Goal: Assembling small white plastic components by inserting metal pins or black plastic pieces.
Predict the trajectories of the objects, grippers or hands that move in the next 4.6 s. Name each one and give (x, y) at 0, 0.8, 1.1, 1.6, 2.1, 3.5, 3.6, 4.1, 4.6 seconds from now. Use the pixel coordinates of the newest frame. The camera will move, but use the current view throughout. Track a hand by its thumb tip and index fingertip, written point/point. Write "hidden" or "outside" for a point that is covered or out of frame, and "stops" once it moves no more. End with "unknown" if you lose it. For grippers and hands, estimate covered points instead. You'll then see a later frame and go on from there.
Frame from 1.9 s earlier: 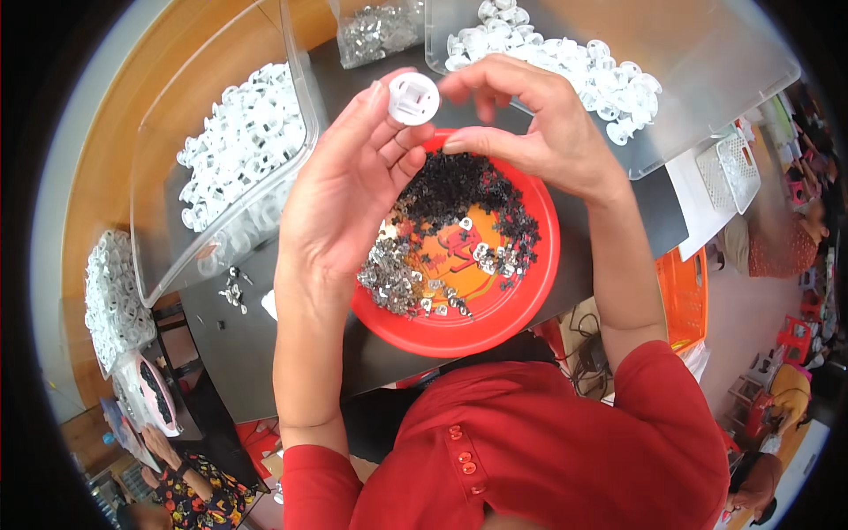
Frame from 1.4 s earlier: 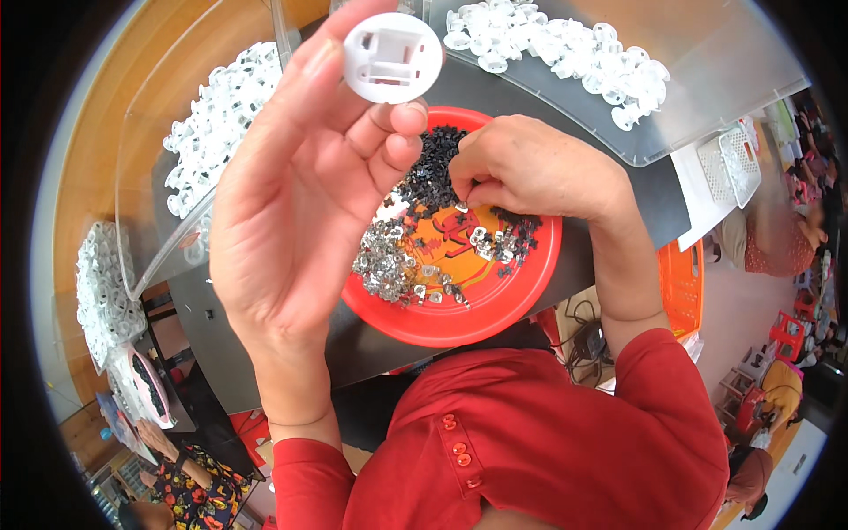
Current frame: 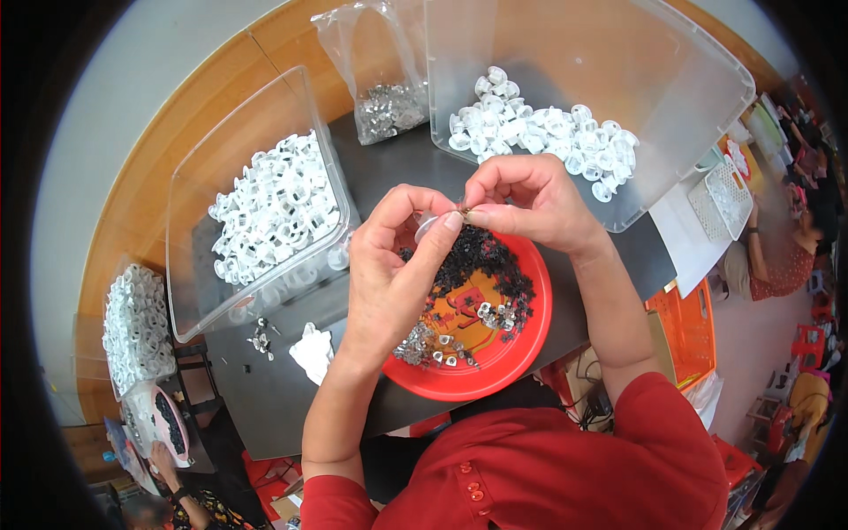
round white plastic housing: (428, 229) (442, 202) (441, 198) (439, 206) (434, 201) (425, 194) stops
small metal clip: (462, 211) (456, 177) (450, 190) (443, 206) (437, 201) stops
left hand: (452, 219)/(448, 219) (425, 198)/(442, 174) (413, 183)/(441, 182) (413, 181)/(442, 183) (407, 182)/(431, 178) (421, 197)/(427, 169) (419, 196)/(429, 163) (413, 195)/(428, 165) (424, 196)/(436, 169)
right hand: (475, 216)/(471, 208) (477, 180)/(475, 178) (471, 191)/(474, 184) (461, 213)/(463, 203) (463, 192)/(461, 171) (450, 195)/(448, 190) (450, 191)/(451, 186) (492, 246)/(494, 240) (490, 258)/(492, 258)

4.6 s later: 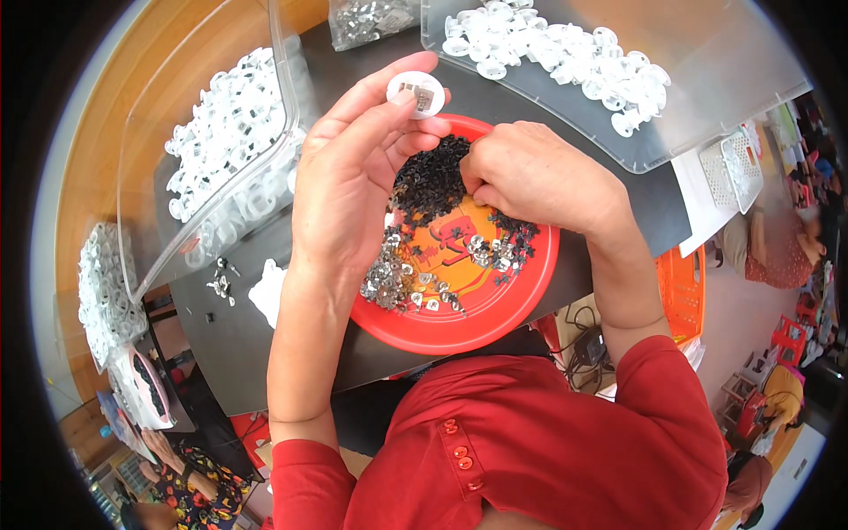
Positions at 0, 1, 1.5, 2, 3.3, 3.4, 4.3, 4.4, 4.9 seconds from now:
round white plastic housing: (416, 94) (417, 110) (425, 132) (425, 135) (414, 138) (415, 139) (424, 121) (423, 120) (425, 93)
small black plastic piece: hidden hidden (449, 99) (447, 106) (430, 101) (429, 101) (426, 102) (424, 103) (429, 93)
left hand: (406, 96)/(425, 66) (415, 88)/(429, 84) (428, 99)/(444, 104) (425, 108)/(439, 107) (413, 103)/(415, 107) (411, 103)/(414, 108) (397, 95)/(422, 77) (401, 93)/(425, 74) (400, 85)/(429, 66)
right hand: (487, 183)/(489, 184) (475, 184)/(484, 183) (471, 91)/(457, 91) (471, 104)/(458, 91) (456, 113)/(464, 102) stops

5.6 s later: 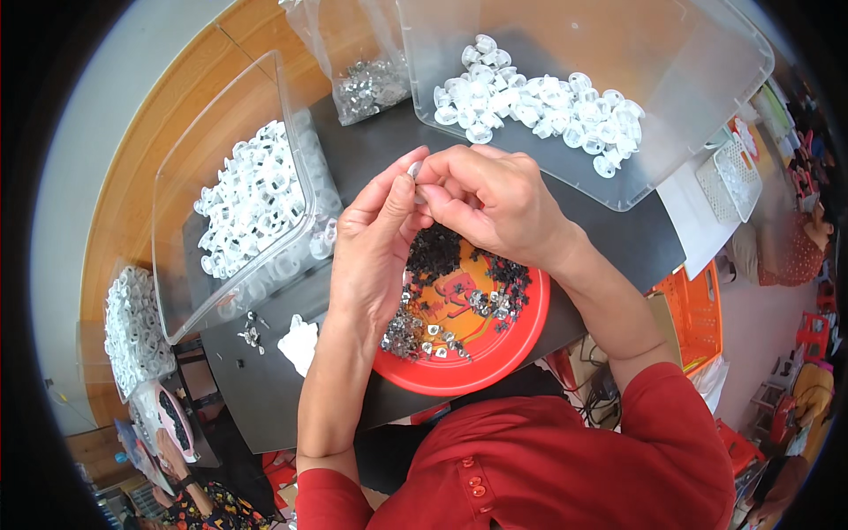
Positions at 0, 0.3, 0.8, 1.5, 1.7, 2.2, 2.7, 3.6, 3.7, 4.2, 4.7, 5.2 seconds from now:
round white plastic housing: (478, 132) (478, 132) (478, 132) (484, 133) (485, 124) (432, 160) (401, 160) (402, 191) (405, 196) (399, 210) (394, 205) (409, 179)
small metal clip: hidden hidden hidden hidden hidden hidden hidden (454, 206) (454, 175) (437, 174) (422, 164) (427, 155)
left hand: (405, 173)/(420, 154) (412, 176)/(430, 161) (170, 224)/(266, 123) (398, 178)/(426, 157) (406, 175)/(423, 158) (430, 186)/(419, 141) (403, 173)/(398, 134) (412, 178)/(423, 167) (423, 184)/(429, 177) (429, 188)/(430, 189) (414, 184)/(417, 188) (396, 173)/(420, 146)
right hand: (433, 191)/(431, 180) (436, 194)/(434, 188) (499, 100)/(498, 99) (489, 142)/(487, 123) (487, 137)/(486, 116) (461, 153)/(438, 147) (454, 214)/(453, 205) (458, 208)/(452, 209) (457, 181)/(448, 184) (443, 175)/(436, 173) (432, 179)/(431, 175) (441, 169)/(451, 160)

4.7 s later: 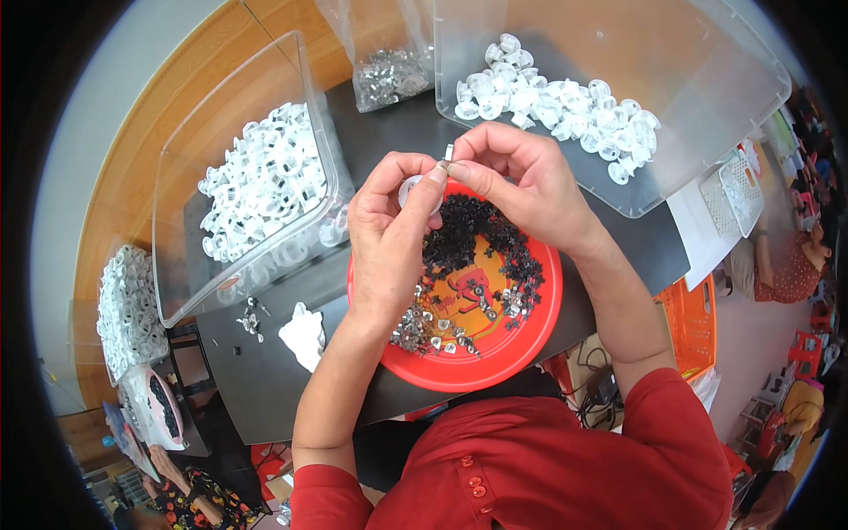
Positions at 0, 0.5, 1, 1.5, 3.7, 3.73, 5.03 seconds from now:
round white plastic housing: (419, 193) (436, 168) (440, 165) (442, 168) (420, 167) (419, 167) (432, 196)
small metal clip: (448, 155) (454, 146) (446, 164) (442, 168) (425, 168) (424, 168) hidden
left hand: (439, 174)/(441, 179) (421, 161)/(445, 137) (423, 156)/(443, 135) (426, 160)/(439, 142) (406, 154)/(420, 139) (407, 154)/(420, 139) (435, 175)/(439, 168)
right hand: (457, 171)/(455, 167) (467, 162)/(477, 153) (467, 178)/(474, 164) (463, 175)/(464, 167) (456, 270)/(452, 265) (456, 269)/(452, 264) (464, 168)/(453, 158)

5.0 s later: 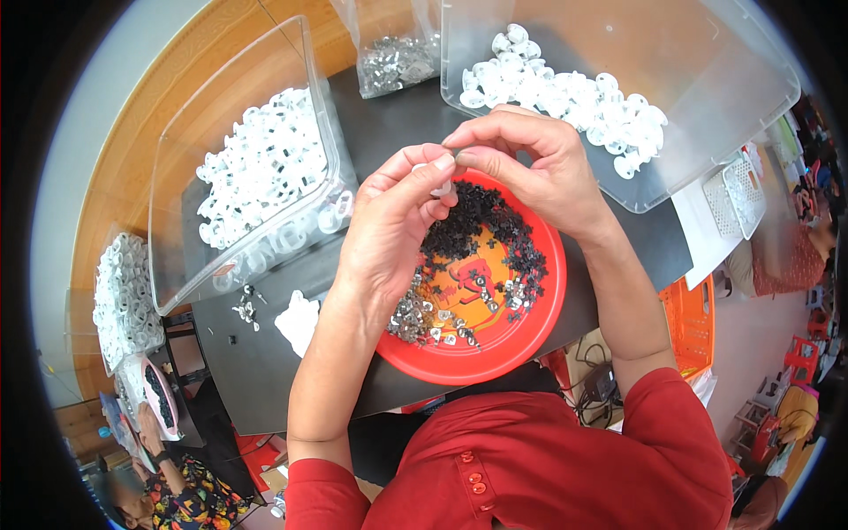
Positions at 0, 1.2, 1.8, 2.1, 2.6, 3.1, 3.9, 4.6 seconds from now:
round white plastic housing: (437, 182) (429, 176) (434, 186) (436, 187) (430, 185) (429, 186) (429, 182) (451, 163)
small black plastic piece: hidden (479, 178) (468, 167) (465, 168) (462, 166) (462, 167) (460, 159) (455, 164)
left hand: (441, 161)/(445, 153) (445, 156)/(446, 156) (468, 179)/(468, 183) (460, 176)/(470, 183) (458, 173)/(468, 182) (459, 174)/(467, 186) (453, 167)/(463, 177) (440, 155)/(460, 136)
right hand: (470, 154)/(459, 144) (489, 184)/(498, 185) (487, 159)/(487, 156) (483, 162)/(484, 157) (484, 159)/(485, 152) (483, 166)/(484, 158) (481, 160)/(486, 150) (474, 170)/(482, 158)

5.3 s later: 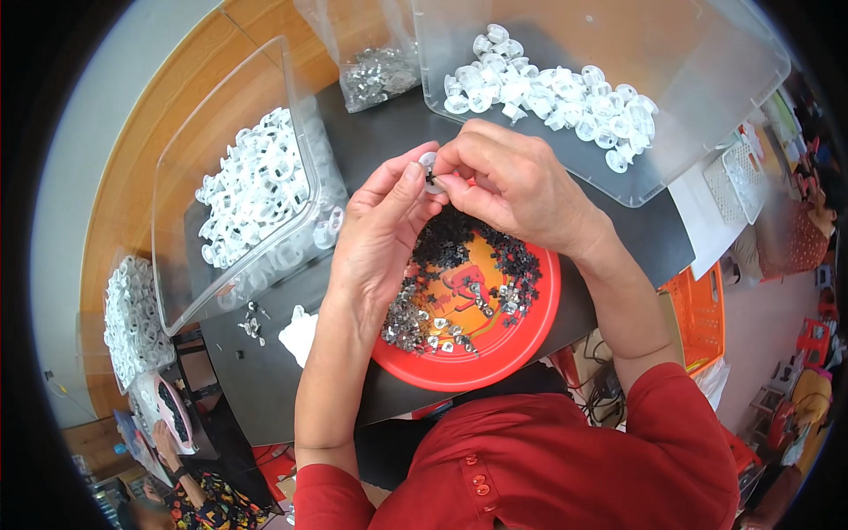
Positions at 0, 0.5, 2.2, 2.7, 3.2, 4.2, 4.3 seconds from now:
right hand: (451, 187)/(459, 172) (453, 186)/(458, 174) (431, 154)/(447, 159) (431, 154)/(445, 157) (429, 145)/(445, 149) (446, 112)/(447, 137) (450, 109)/(450, 135)

